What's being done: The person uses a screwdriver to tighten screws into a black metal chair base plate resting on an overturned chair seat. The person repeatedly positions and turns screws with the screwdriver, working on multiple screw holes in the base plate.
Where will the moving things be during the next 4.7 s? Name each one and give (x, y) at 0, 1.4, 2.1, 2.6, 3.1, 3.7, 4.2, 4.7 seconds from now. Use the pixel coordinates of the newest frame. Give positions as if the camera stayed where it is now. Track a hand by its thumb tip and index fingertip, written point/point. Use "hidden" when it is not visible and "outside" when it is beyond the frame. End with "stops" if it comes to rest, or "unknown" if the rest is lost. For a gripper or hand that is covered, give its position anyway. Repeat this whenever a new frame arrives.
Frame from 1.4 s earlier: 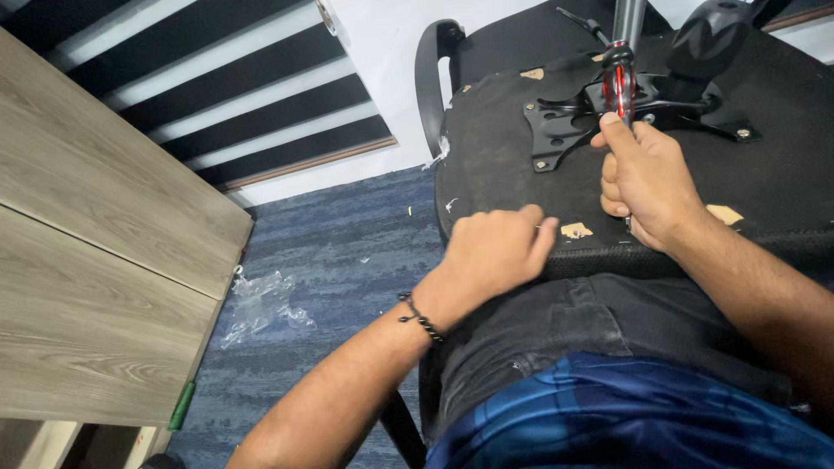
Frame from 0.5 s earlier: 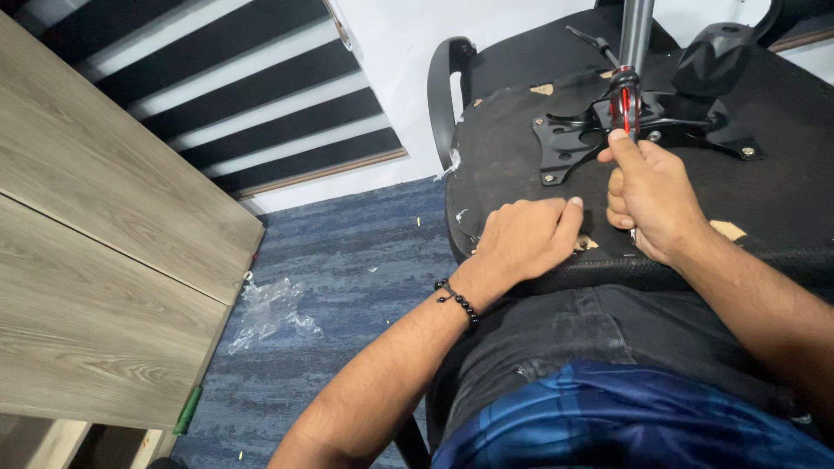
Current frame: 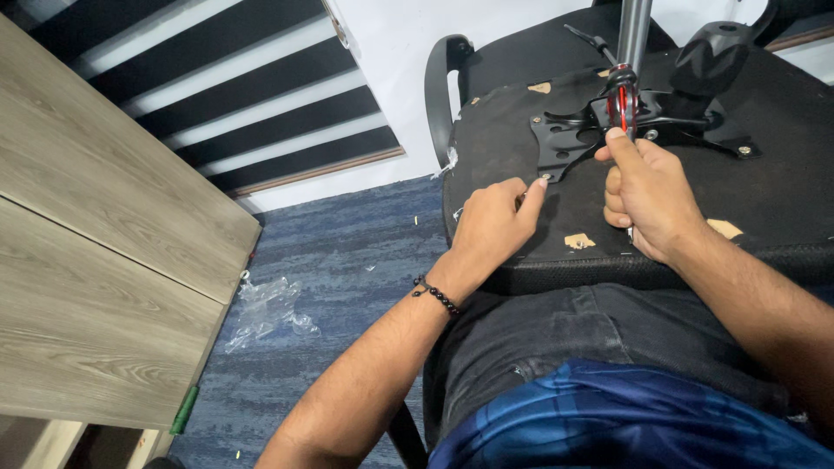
red and black screwdriver: (624, 129) (627, 126) (627, 126) (630, 129) (630, 128) (635, 126) (604, 131) (607, 130)
left hand: (540, 185)/(523, 209) (585, 204)/(563, 205) (580, 188)/(567, 191) (520, 254)/(518, 240) (499, 260)/(490, 253) (500, 249)/(499, 234) (490, 233)/(487, 222) (495, 249)/(486, 237)
right hand: (617, 133)/(603, 157) (619, 131)/(608, 156) (620, 131)/(607, 156) (623, 134)/(610, 158) (622, 134)/(609, 159) (622, 129)/(608, 153) (589, 146)/(587, 164) (593, 145)/(591, 163)

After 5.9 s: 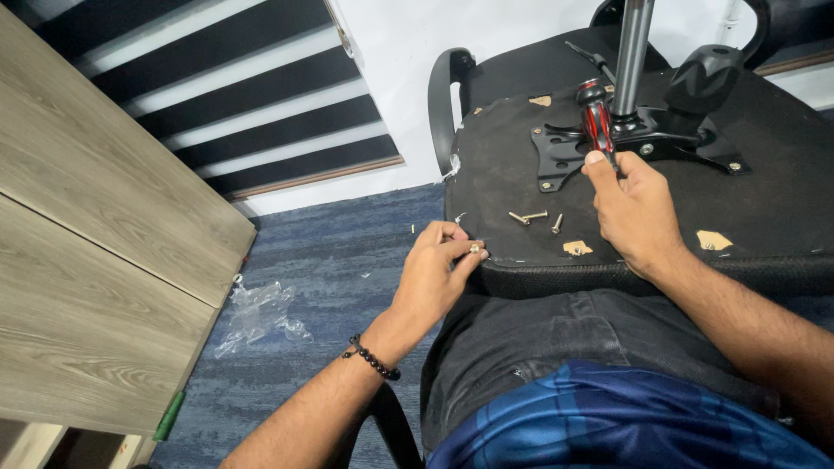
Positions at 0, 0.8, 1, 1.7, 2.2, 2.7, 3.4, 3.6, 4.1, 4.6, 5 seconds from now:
red and black screwdriver: (603, 146) (603, 147) (601, 148) (596, 149) (592, 142) (482, 140) (472, 179) (459, 179) (432, 165) (449, 174) (443, 169)
right hand: (592, 158)/(584, 176) (591, 160)/(586, 180) (590, 159)/(586, 179) (586, 162)/(583, 180) (585, 159)/(575, 179) (468, 162)/(476, 178) (456, 194)/(464, 192) (446, 196)/(461, 190) (432, 184)/(441, 177) (428, 195)/(450, 168) (451, 201)/(440, 173)

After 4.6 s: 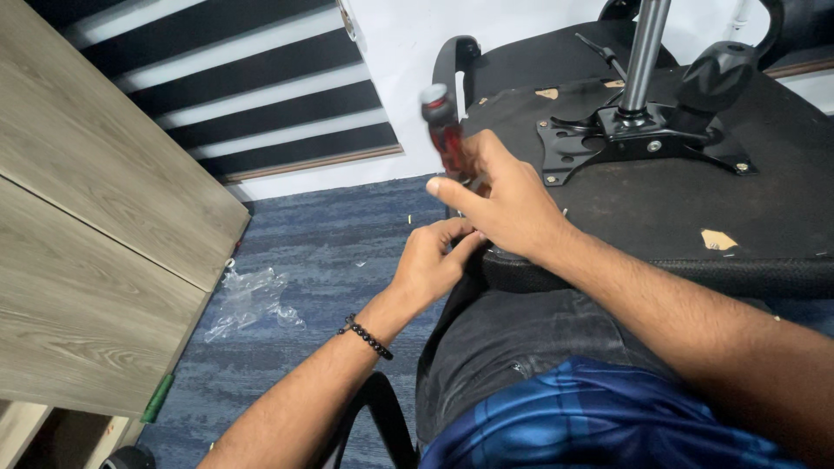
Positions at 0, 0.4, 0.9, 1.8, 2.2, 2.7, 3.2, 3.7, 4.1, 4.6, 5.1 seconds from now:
red and black screwdriver: (456, 163) (449, 158) (464, 155) (466, 160) (481, 158) (465, 160) (472, 161) (500, 156) (483, 161) stops
left hand: (480, 237)/(484, 227) (481, 234)/(480, 230) (481, 238)/(465, 234) (481, 238)/(472, 232) (481, 239)/(477, 224) (482, 239)/(473, 231) (481, 239)/(471, 218) (480, 242)/(474, 226) (478, 241)/(461, 199) (477, 241)/(464, 202) (477, 229)/(472, 225)
right hand: (433, 183)/(456, 157) (456, 191)/(445, 162) (463, 190)/(459, 168) (464, 203)/(469, 202) (465, 200)/(464, 201) (468, 205)/(463, 201) (465, 203)/(471, 203) (479, 196)/(468, 192) (470, 202)/(467, 202) (473, 200)/(468, 199) (465, 199)/(467, 201)

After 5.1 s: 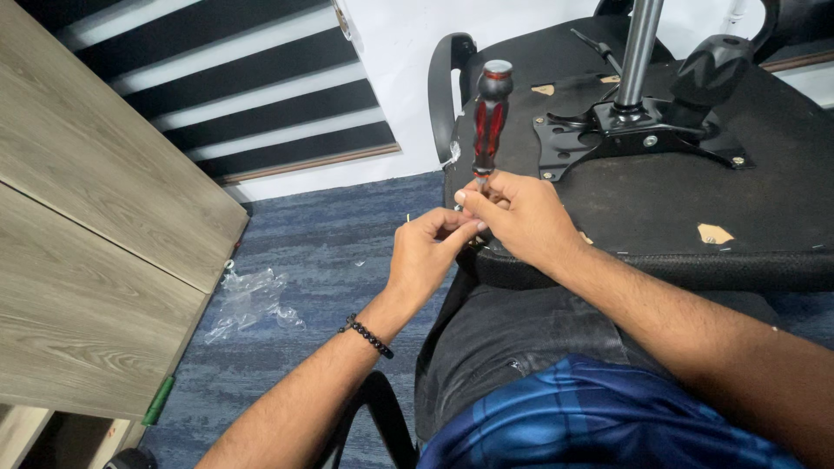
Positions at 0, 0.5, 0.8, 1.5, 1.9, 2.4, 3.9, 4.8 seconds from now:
red and black screwdriver: (485, 155) (469, 153) (454, 161) (475, 166) (454, 162) (470, 155) (459, 153) (461, 155)
right hand: (464, 196)/(465, 198) (467, 172)/(469, 172) (456, 185)/(461, 169) (457, 183)/(453, 159) (451, 190)/(453, 164) (464, 172)/(459, 153) (463, 175)/(456, 153) (459, 177)/(458, 159)

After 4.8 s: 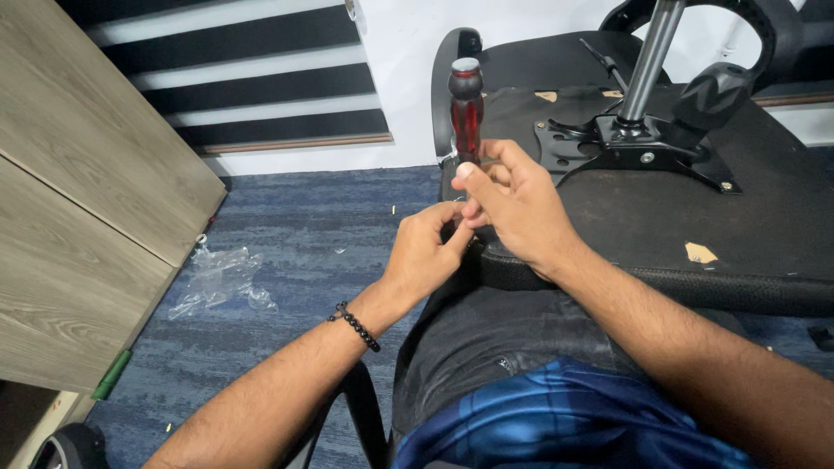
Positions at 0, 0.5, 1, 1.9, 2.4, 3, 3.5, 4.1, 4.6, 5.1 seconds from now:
red and black screwdriver: (468, 150) (481, 150) (463, 154) (467, 149) (467, 161) (472, 170) (464, 155) (475, 151) (467, 153) (469, 155)
right hand: (464, 172)/(464, 154) (469, 180)/(469, 146) (465, 190)/(459, 185) (470, 188)/(457, 185) (464, 197)/(461, 182) (458, 201)/(465, 204) (466, 196)/(462, 193) stops

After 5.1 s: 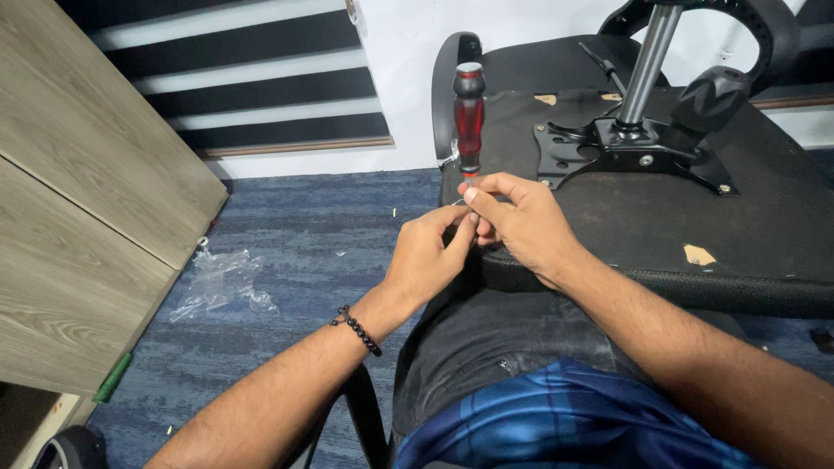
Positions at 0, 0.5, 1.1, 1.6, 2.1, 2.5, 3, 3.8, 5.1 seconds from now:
left hand: (472, 220)/(474, 210) (468, 228)/(470, 223) (472, 225)/(472, 219) (473, 222)/(474, 216) (471, 222)/(475, 216) (473, 226)/(474, 217) stops
right hand: (470, 193)/(459, 195) (469, 197)/(456, 188) (467, 198)/(475, 197) (470, 195)/(462, 195) (475, 192)/(459, 192) (469, 199)/(477, 200) (470, 195)/(456, 194) (471, 200)/(462, 192) (468, 205)/(462, 199)

